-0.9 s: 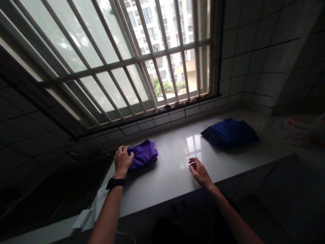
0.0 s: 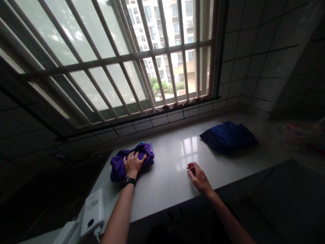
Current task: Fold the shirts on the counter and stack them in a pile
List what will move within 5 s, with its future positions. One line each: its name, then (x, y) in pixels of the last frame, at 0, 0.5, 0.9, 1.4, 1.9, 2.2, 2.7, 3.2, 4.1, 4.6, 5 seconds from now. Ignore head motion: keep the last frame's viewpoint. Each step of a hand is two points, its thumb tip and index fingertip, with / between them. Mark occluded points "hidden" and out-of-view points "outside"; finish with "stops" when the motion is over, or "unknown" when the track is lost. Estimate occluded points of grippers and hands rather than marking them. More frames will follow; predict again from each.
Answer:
royal blue polo shirt: (233, 136) (233, 136) (233, 136) (233, 136) (233, 136) (233, 136) (233, 136) (233, 136) (230, 135) (232, 123) (223, 117)
left hand: (145, 155)/(140, 154) (155, 162)/(155, 160) (167, 187)/(166, 185) (169, 196)/(174, 188) (169, 196)/(173, 188) (169, 196)/(173, 189) (169, 198)/(174, 190) (169, 198)/(174, 191) (170, 196)/(174, 190) stops
right hand: (189, 170)/(187, 167) (189, 171)/(187, 167) (190, 171)/(188, 169) (190, 177)/(186, 173) (190, 173)/(187, 171) (190, 173)/(187, 172) (191, 174)/(187, 174) (190, 173)/(187, 172) (224, 136)/(227, 131) (241, 107)/(238, 109) (227, 72)/(220, 80)

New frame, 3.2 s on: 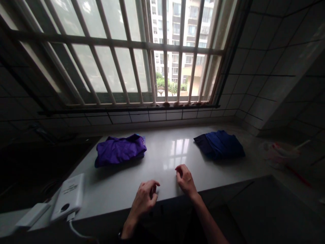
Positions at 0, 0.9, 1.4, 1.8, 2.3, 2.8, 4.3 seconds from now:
royal blue polo shirt: (223, 144) (222, 144) (227, 133) (220, 125) (189, 132) (179, 165) (175, 179)
left hand: (153, 194)/(159, 188) (154, 193)/(159, 187) (155, 192)/(160, 188) (155, 192)/(160, 188) (159, 187)/(156, 169) (155, 183)/(157, 177) (152, 180)/(150, 170)
right hand: (178, 173)/(175, 172) (217, 144)/(220, 140) (237, 120)/(234, 122) (233, 84)/(225, 91) (218, 74)/(203, 67) (188, 124)/(186, 124) (194, 189)/(194, 189)

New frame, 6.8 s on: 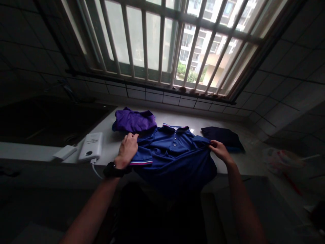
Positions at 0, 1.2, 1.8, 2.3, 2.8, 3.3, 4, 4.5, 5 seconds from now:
left hand: (137, 140)/(140, 136) (144, 170)/(154, 170) (150, 158)/(152, 151) (159, 145)/(159, 138) (167, 140)/(166, 133) (166, 140)/(166, 133) (167, 140)/(165, 133) (167, 141)/(166, 133) (155, 142)/(155, 140)
right hand: (207, 145)/(206, 145) (212, 162)/(208, 165) (199, 155)/(201, 148) (180, 145)/(180, 139) (179, 139)/(180, 133) (207, 145)/(205, 139) (204, 131)/(197, 134) (184, 149)/(186, 142) (187, 144)/(187, 137)

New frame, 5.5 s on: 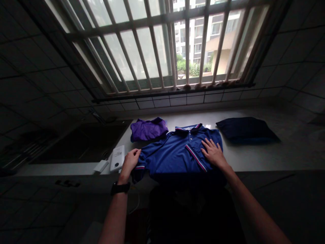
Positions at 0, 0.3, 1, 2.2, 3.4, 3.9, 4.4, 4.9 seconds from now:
royal blue polo shirt: (182, 155) (188, 153) (191, 150) (193, 146) (192, 153) (193, 152) (192, 154) (192, 146)
left hand: (143, 149)/(142, 153) (158, 141)/(162, 142) (179, 150)/(179, 146) (161, 137)/(158, 136) (164, 160)/(171, 156) (158, 158)/(161, 155) (174, 161)/(176, 152) (179, 153)/(177, 145)
right hand: (202, 149)/(201, 141) (202, 149)/(201, 141) (201, 147)/(202, 140) (214, 138)/(213, 136) (218, 160)/(214, 158) (221, 159)/(223, 160) (213, 163)/(211, 153) (208, 144)/(207, 137)

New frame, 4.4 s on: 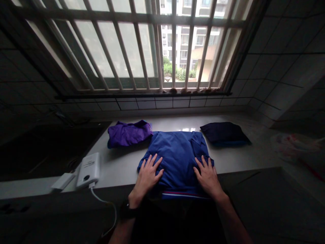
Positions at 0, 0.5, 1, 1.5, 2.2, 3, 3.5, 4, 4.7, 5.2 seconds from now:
royal blue polo shirt: (178, 159) (178, 151) (177, 153) (176, 153) (176, 158) (178, 154) (179, 150) (180, 150) (171, 161) (175, 152)
left hand: (159, 169)/(162, 158) (165, 159)/(163, 150) (164, 163)/(163, 153) (181, 178)/(172, 168) (155, 187)/(160, 168) (146, 157)/(149, 151) (163, 156)/(163, 148) (164, 156)/(162, 148) (150, 186)/(161, 174) (160, 143)/(158, 133)
right hand: (197, 168)/(196, 157) (193, 148)/(192, 142) (191, 162)/(193, 153) (193, 145)/(189, 140) (191, 149)/(187, 144) (206, 151)/(199, 141) (192, 155)/(187, 147) (207, 134)/(202, 130) (189, 179)/(176, 162) (187, 147)/(186, 142)

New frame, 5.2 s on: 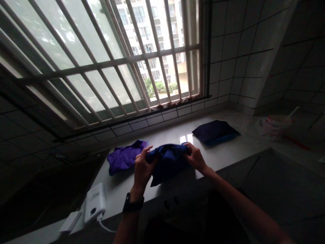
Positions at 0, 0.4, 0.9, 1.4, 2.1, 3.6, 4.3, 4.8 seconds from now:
royal blue polo shirt: (170, 161) (174, 162) (160, 151) (144, 154) (127, 157) (122, 158) stops
dark navy shirt: (215, 131) (215, 131) (215, 131) (215, 131) (215, 131) (200, 121) (174, 154) (175, 161)
left hand: (156, 156)/(152, 148) (169, 163)/(159, 166) (153, 152)/(145, 144) unknown
right hand: (182, 153)/(180, 149) (186, 155)/(185, 154) (185, 155)/(183, 155) (185, 155)/(185, 155) (185, 155)/(185, 156) (198, 114)/(200, 117) (166, 123)/(176, 133) (168, 133)/(169, 143)

